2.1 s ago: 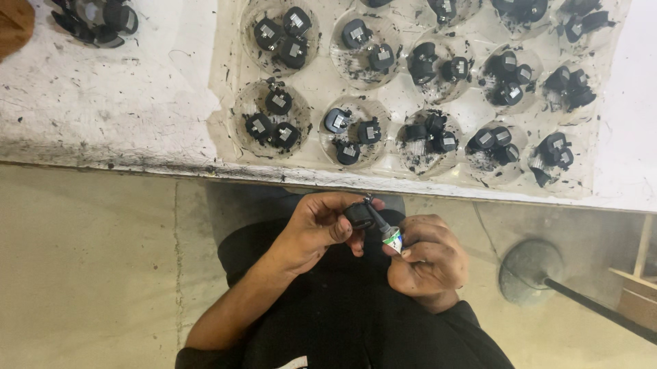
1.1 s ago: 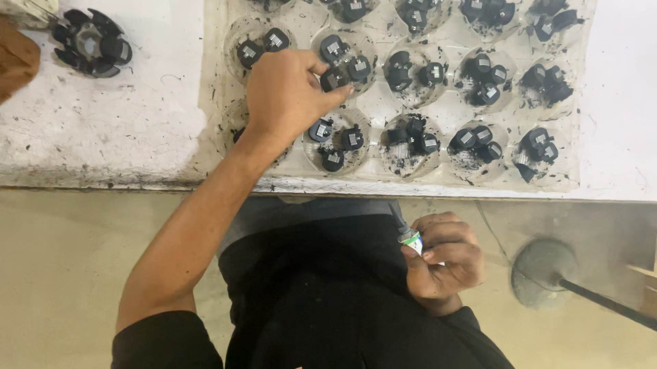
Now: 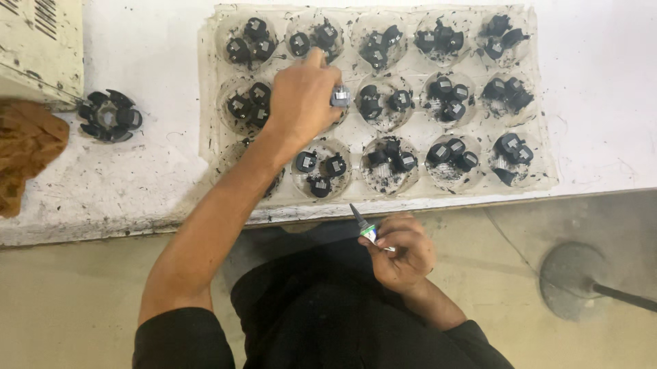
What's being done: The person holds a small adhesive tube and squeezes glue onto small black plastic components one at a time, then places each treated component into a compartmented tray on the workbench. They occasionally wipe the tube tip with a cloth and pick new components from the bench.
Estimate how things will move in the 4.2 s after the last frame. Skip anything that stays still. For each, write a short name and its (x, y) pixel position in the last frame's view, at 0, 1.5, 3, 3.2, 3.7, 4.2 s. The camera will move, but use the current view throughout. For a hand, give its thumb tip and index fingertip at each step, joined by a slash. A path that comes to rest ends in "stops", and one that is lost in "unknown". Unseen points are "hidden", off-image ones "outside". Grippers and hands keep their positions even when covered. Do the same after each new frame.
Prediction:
small glue tube with nozzle: (369, 231) (361, 253) (374, 255) (371, 254) (369, 258) (366, 261)
small black plastic component: (339, 96) (314, 220) (323, 225) (328, 231) stops
left hand: (337, 106)/(333, 86) (314, 233)/(319, 199) (329, 239)/(331, 210) (328, 245)/(337, 218) (327, 249)/(339, 224) (320, 245)/(339, 227)
right hand: (361, 236)/(385, 239) (354, 246)/(358, 241) (360, 249)/(371, 244) (358, 249)/(370, 243) (357, 252)/(367, 247) (355, 256)/(363, 251)

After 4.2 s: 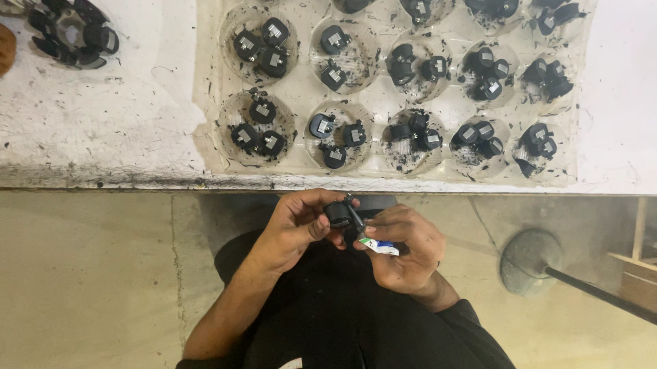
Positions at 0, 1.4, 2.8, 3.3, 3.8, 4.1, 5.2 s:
small glue tube with nozzle: (373, 242) (470, 233) (378, 245) (378, 249) (375, 250) (386, 245) (376, 256)
small black plastic component: (339, 213) (362, 62) stops
small black plastic component: (398, 132) (402, 132) (340, 205) (343, 205) (345, 202) (348, 212) (345, 220)
left hand: (324, 219)/(344, 201) (388, 146)/(390, 129) (333, 216)/(345, 181) (338, 221)/(349, 182) (346, 218)/(352, 183) (345, 227)/(351, 194) (330, 219)/(351, 209)
right hand: (360, 235)/(373, 232) (460, 239)/(479, 225) (376, 236)/(376, 233) (376, 240)/(375, 236) (372, 241)/(372, 236) (373, 236)/(383, 232) (377, 242)/(375, 239)

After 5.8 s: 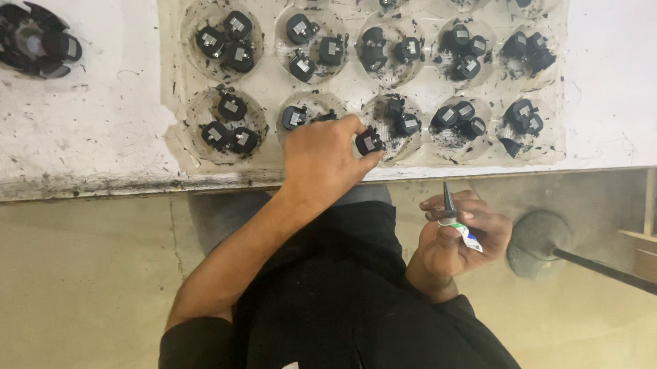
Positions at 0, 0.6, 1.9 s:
small glue tube with nozzle: (459, 228) (454, 226) (394, 242)
small black plastic component: (408, 124) (408, 124) (343, 202)
left hand: (382, 155)/(360, 133) (373, 155)/(352, 136) (349, 213)/(348, 184)
right hand: (451, 229)/(469, 215) (444, 227)/(463, 216) (384, 242)/(387, 231)

